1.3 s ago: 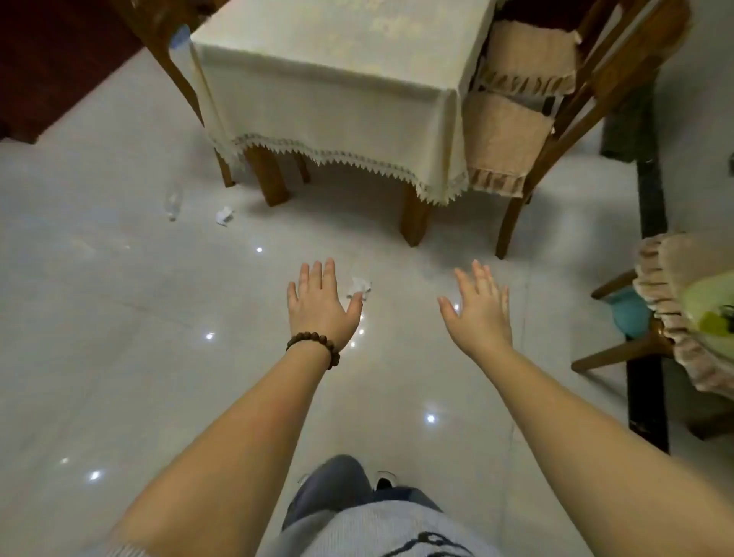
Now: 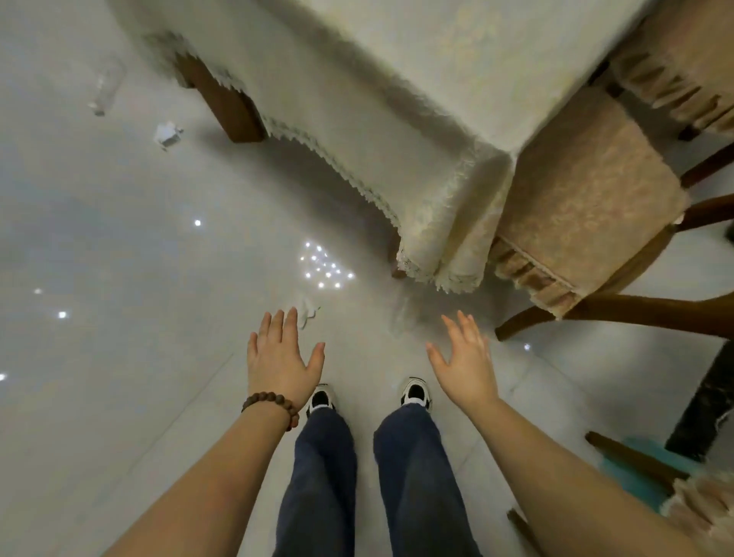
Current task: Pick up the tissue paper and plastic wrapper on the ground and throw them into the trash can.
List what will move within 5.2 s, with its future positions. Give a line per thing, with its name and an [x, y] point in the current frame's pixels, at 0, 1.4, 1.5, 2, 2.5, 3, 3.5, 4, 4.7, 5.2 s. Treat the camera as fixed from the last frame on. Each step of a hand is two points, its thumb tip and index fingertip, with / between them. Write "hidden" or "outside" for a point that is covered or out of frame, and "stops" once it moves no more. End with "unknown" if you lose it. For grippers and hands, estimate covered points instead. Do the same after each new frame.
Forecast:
crumpled white tissue: [305, 312] [304, 303] [305, 301] [267, 299] outside outside outside outside outside outside
clear plastic wrapper: [413, 310] [382, 306] [376, 304] [337, 278] [101, 209] outside outside outside outside outside
left hand: [318, 339]/[289, 306] [316, 310]/[290, 296] [313, 307]/[296, 297] [270, 299]/[263, 298] outside outside outside outside outside outside
right hand: [431, 339]/[445, 311] [389, 300]/[384, 289] [383, 296]/[377, 284] [340, 280]/[336, 263] [93, 208]/[83, 177] outside outside outside outside outside

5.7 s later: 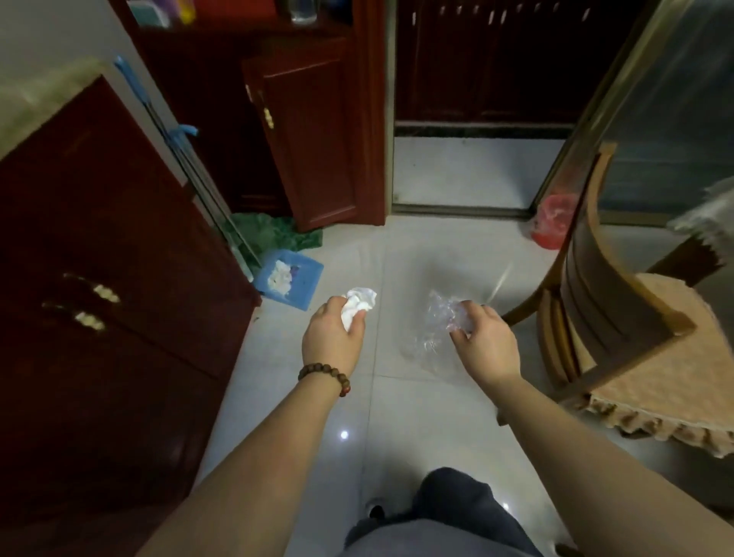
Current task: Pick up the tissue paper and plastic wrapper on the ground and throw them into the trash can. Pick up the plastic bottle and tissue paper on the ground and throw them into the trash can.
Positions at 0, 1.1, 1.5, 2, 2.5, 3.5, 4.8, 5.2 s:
crumpled white tissue: [358, 304] [538, 116] [568, 120] [569, 191] [567, 214] [567, 214] hidden hidden
clear plastic wrapper: [438, 327] [564, 117] [598, 108] [597, 176] [583, 191] [605, 150] hidden hidden
left hand: [360, 309]/[347, 305] [544, 92]/[537, 95] [578, 92]/[574, 94] [579, 170]/[581, 171] [571, 186]/[573, 184] [598, 146]/[604, 141] [516, 163]/[538, 179] [465, 245]/[489, 267]
right hand: [455, 324]/[460, 308] [575, 125]/[585, 123] [604, 120]/[613, 122] [602, 189]/[607, 188] [587, 201]/[590, 198] [607, 161]/[626, 166] [467, 167]/[459, 181] [398, 237]/[388, 253]

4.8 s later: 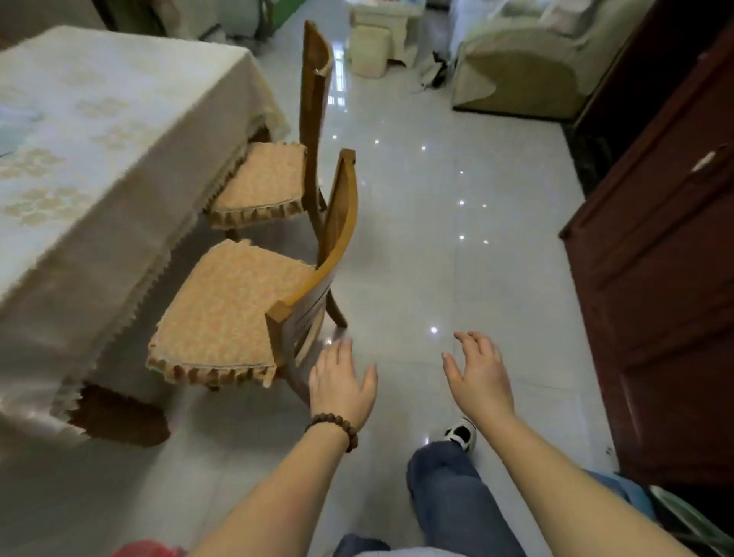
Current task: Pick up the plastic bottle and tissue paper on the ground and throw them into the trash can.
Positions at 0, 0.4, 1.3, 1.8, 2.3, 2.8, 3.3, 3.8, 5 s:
left hand: [371, 359]/[347, 334] [453, 257]/[430, 242] [481, 120]/[463, 116] [444, 75]/[427, 76] [406, 47]/[392, 50] [364, 60]/[354, 68] [345, 66]/[339, 75] [355, 104]/[354, 113] [349, 181]/[351, 189]
right hand: [447, 354]/[456, 335] [521, 270]/[527, 261] [535, 128]/[536, 129] [485, 72]/[484, 73] [438, 30]/[435, 31] [374, 36]/[370, 39] [331, 49]/[325, 54] [328, 92]/[324, 98] [324, 181]/[313, 187]

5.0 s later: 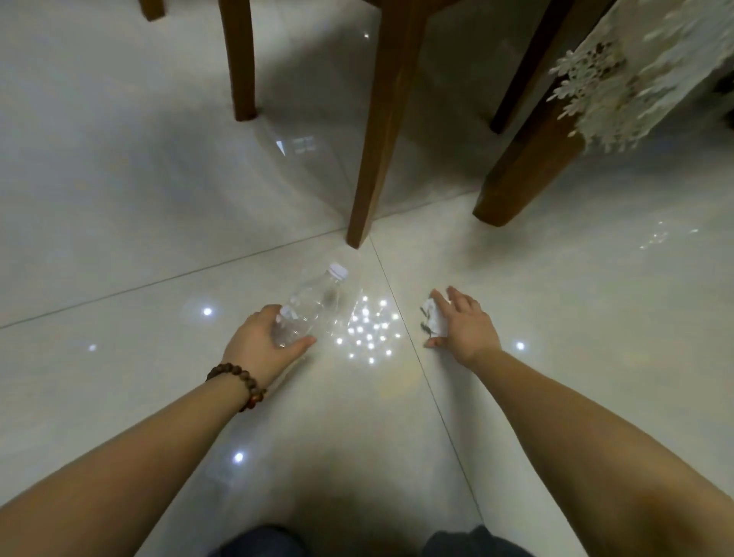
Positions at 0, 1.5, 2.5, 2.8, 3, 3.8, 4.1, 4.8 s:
clear plastic bottle: [307, 308] hidden hidden hidden hidden outside outside outside
small crumpled white tissue: [435, 318] hidden hidden hidden hidden outside outside outside

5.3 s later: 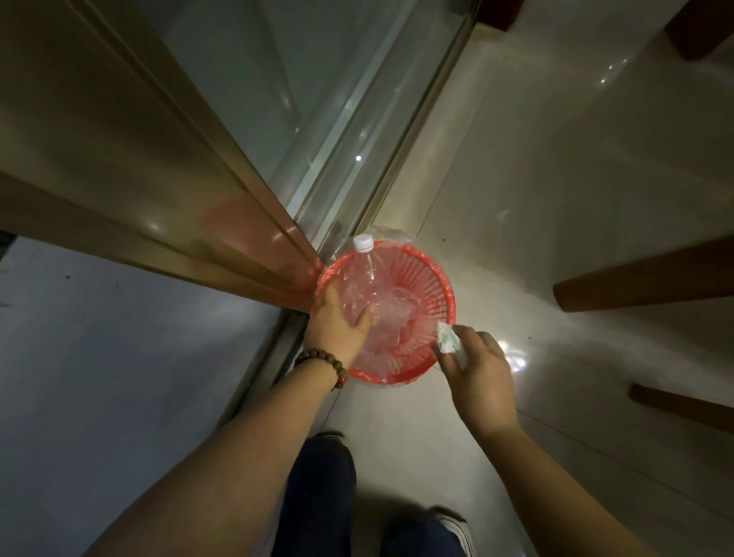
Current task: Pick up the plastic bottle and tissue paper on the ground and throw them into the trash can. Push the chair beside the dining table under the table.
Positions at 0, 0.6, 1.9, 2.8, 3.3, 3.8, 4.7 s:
small crumpled white tissue: [450, 340] [415, 322] stops
left hand: [376, 304]/[341, 277] [349, 340]/[308, 297] unknown
right hand: [437, 346]/[445, 331] [385, 328]/[439, 280] unknown

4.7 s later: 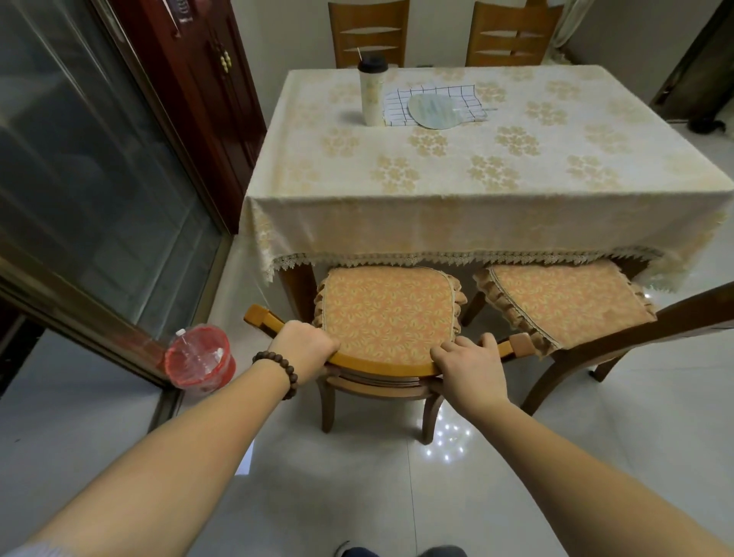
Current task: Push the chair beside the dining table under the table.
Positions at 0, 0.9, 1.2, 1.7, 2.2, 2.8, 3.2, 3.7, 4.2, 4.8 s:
wooden chair with orange cushion: [384, 350] [398, 285] [401, 284] [387, 273] [389, 253] [375, 243] [357, 237] [355, 232] stops
left hand: [342, 361]/[328, 348] [370, 254]/[358, 246] [376, 254]/[366, 246] [355, 238]/[349, 230] [359, 218]/[350, 208] [345, 215]/[341, 193] [346, 199]/[321, 191] [346, 197]/[316, 196] [344, 193]/[325, 170] [449, 236]/[435, 216]
right hand: [432, 381]/[442, 372] [447, 261]/[457, 248] [462, 262]/[464, 248] [427, 244]/[433, 237] [431, 214]/[429, 213] [404, 206]/[408, 195] [368, 202]/[384, 201] [366, 200]/[383, 194] [383, 181]/[393, 167] [474, 240]/[489, 227]

